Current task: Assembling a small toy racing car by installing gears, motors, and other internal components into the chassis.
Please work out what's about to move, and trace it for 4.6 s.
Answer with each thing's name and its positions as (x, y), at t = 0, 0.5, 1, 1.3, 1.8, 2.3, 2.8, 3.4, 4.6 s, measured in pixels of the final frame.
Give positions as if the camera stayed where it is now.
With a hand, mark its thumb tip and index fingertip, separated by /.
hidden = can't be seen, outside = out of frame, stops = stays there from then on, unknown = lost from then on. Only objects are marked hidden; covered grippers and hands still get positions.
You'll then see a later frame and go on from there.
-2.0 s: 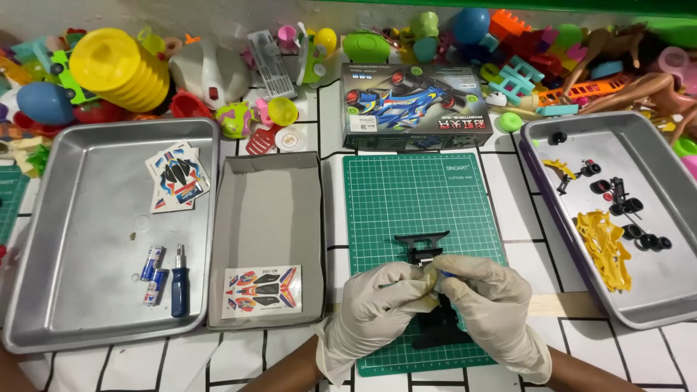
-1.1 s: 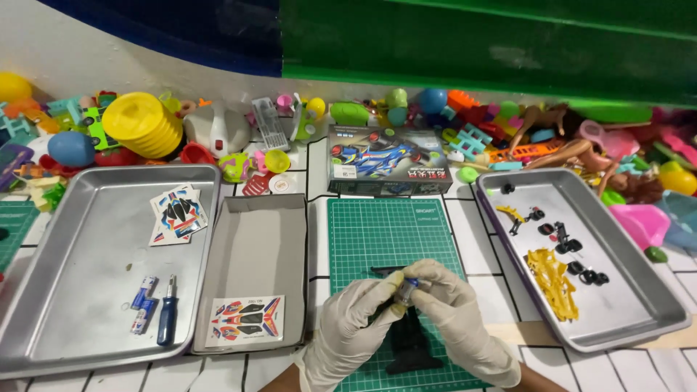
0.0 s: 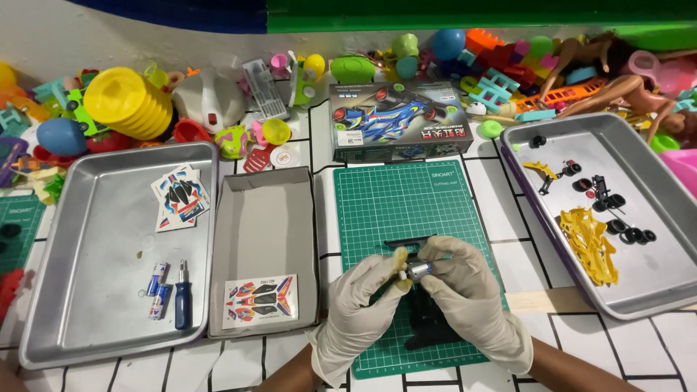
small silver and blue motor: (418, 269) (423, 265) (419, 265) (419, 270) (421, 271) (430, 280) (423, 257) (414, 263) hidden
left hand: (408, 275)/(400, 251) (408, 274)/(406, 263) (412, 280)/(410, 252) (417, 287)/(411, 262) (424, 289)/(418, 267) (420, 281)/(424, 271) (430, 295)/(392, 228) (441, 313)/(397, 234) (412, 292)/(410, 223)
right hand: (426, 280)/(436, 246) (428, 272)/(432, 250) (431, 271)/(420, 246) (425, 271)/(421, 251) (427, 275)/(425, 254) (433, 282)/(429, 269) (430, 266)/(431, 257) (417, 274)/(415, 268) (433, 262)/(423, 254)

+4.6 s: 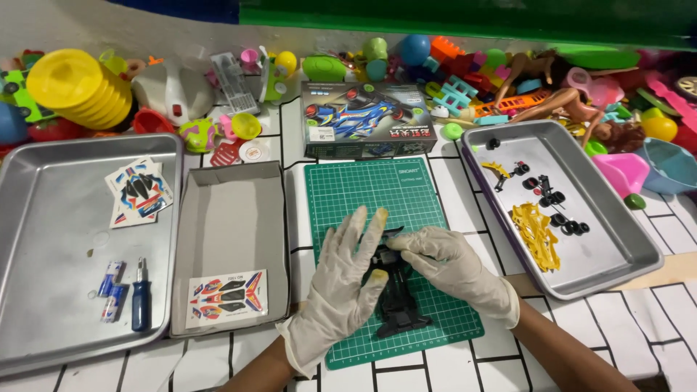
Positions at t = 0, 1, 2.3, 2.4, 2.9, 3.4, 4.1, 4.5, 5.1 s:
left hand: (384, 275)/(381, 213) (413, 319)/(360, 213) (404, 303)/(362, 213) (403, 300)/(362, 214) (402, 293)/(360, 210) (401, 289)/(357, 210) (398, 285)/(358, 215) (395, 285)/(372, 229) (386, 264)/(386, 255)
right hand: (402, 252)/(393, 245) (522, 181)/(524, 151) (559, 203)/(557, 188) (584, 203)/(559, 181) (583, 221)/(561, 204) (617, 243)/(583, 238) (582, 208)/(581, 202) (500, 214)/(498, 201) (397, 271)/(396, 261)

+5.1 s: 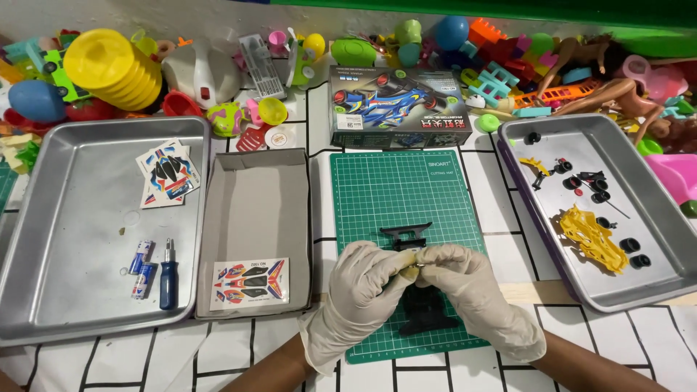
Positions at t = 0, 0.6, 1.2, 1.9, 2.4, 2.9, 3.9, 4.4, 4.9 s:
tiny metal car part: (419, 265) (424, 279) (425, 269) (426, 278) (424, 283) (429, 285) stops
left hand: (414, 265)/(414, 256) (421, 280)/(424, 281) (421, 273)/(418, 275) (421, 275)/(419, 270) (423, 284)/(414, 277) (419, 279)/(422, 283) (413, 279)/(419, 293) (421, 286)/(421, 282) (423, 283)/(421, 291)
right hand: (422, 271)/(422, 260) (428, 283)/(426, 279) (428, 272)/(424, 274) (434, 276)/(439, 265) (431, 286)/(447, 273) (435, 286)/(452, 263) (434, 291)/(448, 259) (440, 289)/(458, 256) (439, 288)/(452, 259)

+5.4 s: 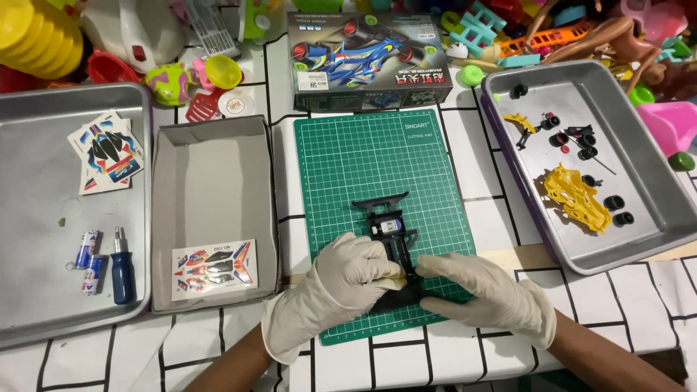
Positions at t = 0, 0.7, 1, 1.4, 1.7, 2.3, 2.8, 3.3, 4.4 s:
left hand: (402, 275)/(399, 279) (404, 296)/(393, 280) (408, 317)/(394, 274) (410, 307)/(384, 270) (410, 305)/(385, 267) (408, 301)/(382, 268) (407, 304)/(391, 264) (405, 302)/(388, 277) (404, 298)/(387, 267)
right hand: (424, 300)/(424, 257) (419, 301)/(415, 263) (420, 301)/(418, 258) (422, 307)/(413, 256) (430, 284)/(424, 245) (432, 279)/(418, 249) (425, 277)/(414, 266) (419, 286)/(416, 251) (426, 290)/(420, 240)

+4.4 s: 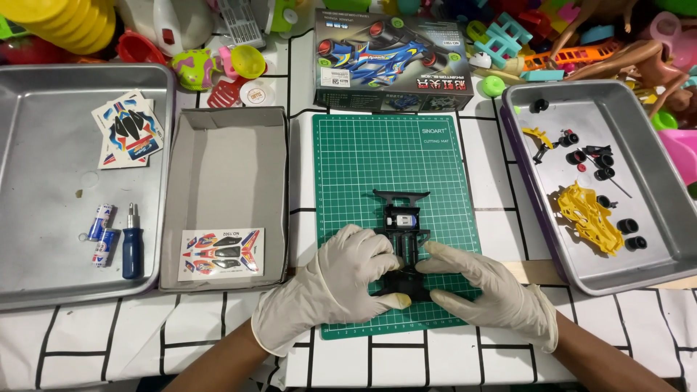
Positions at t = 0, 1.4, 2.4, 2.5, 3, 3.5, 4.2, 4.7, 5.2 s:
blue and white AA battery: (105, 247) (105, 247) (105, 247) (105, 247) (87, 240) (212, 247) (403, 259) (444, 270) (438, 238)
blue and white AA battery: (101, 222) (101, 222) (101, 222) (101, 222) (101, 222) (80, 206) (411, 239) (406, 250) (384, 282)
left hand: (411, 301)/(396, 268) (408, 299)/(396, 265) (229, 272)/(210, 256) (178, 251)/(163, 232) (111, 240)/(98, 228) (92, 209)/(78, 219) (427, 271)/(412, 233) (445, 311)/(399, 259) (407, 314)/(368, 282)
right hand: (432, 295)/(432, 244) (433, 293)/(433, 243) (487, 260)/(465, 206) unknown

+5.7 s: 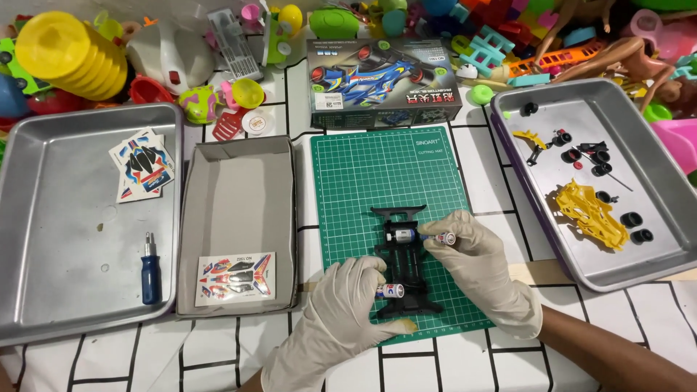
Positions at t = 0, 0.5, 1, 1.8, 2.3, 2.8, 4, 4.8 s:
blue and white AA battery: (442, 238) (417, 258) (412, 260) (414, 263) (411, 267) (411, 266) (411, 275) (414, 260)
blue and white AA battery: (389, 291) (393, 296) (392, 297) (395, 288) (393, 288) (392, 288) (392, 291) (419, 285)
left hand: (419, 331)/(374, 289) (413, 320)/(379, 289) (413, 316)/(380, 286) (414, 318)/(381, 282) (414, 316)/(382, 285) (413, 316)/(380, 291) (411, 316)/(382, 285) (417, 286)/(397, 261)
right hand: (427, 245)/(428, 234) (410, 268)/(420, 242) (409, 262)/(413, 242) (415, 245)/(416, 246) (416, 256)/(431, 262) (416, 256)/(423, 260) (413, 258)/(419, 260) (424, 280)/(422, 267)

